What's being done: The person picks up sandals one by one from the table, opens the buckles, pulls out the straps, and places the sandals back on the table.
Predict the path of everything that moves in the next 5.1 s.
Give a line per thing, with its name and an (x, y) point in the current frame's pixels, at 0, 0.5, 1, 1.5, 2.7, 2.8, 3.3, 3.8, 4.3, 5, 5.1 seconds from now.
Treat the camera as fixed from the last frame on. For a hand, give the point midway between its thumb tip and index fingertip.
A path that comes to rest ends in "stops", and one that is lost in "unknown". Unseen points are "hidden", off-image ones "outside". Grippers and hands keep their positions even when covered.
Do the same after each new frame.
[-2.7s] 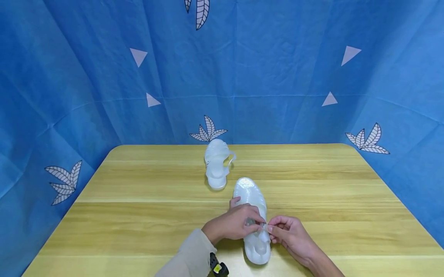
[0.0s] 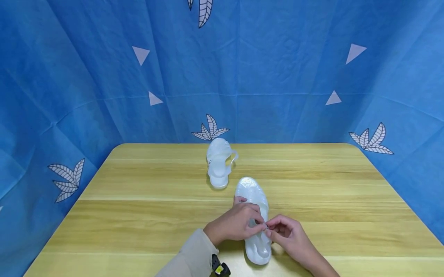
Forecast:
left hand: (266, 226) (265, 226) (266, 223) (267, 222) (266, 224) (266, 224) (264, 217) (263, 223) (252, 218) (262, 221) (262, 221)

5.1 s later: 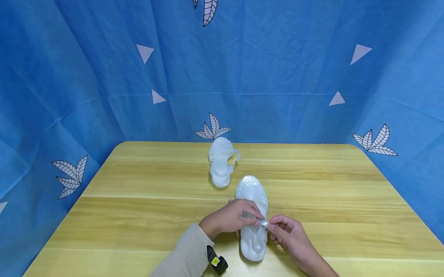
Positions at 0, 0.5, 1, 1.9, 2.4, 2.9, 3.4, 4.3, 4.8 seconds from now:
left hand: (264, 221) (266, 221) (267, 223) (266, 224) (266, 224) (268, 225) (262, 221) (260, 215) (258, 213)

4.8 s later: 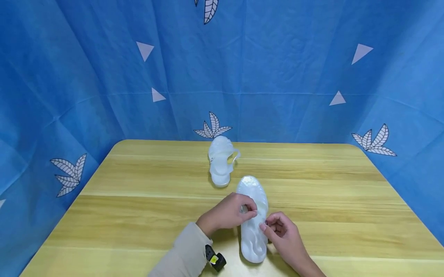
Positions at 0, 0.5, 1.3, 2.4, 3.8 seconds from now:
white sandal with buckle: (253, 219) (253, 218) (253, 218) (253, 183) (249, 161)
left hand: (258, 213) (256, 211) (250, 238) (252, 193) (246, 175)
right hand: (265, 223) (262, 223) (256, 237) (259, 198) (254, 174)

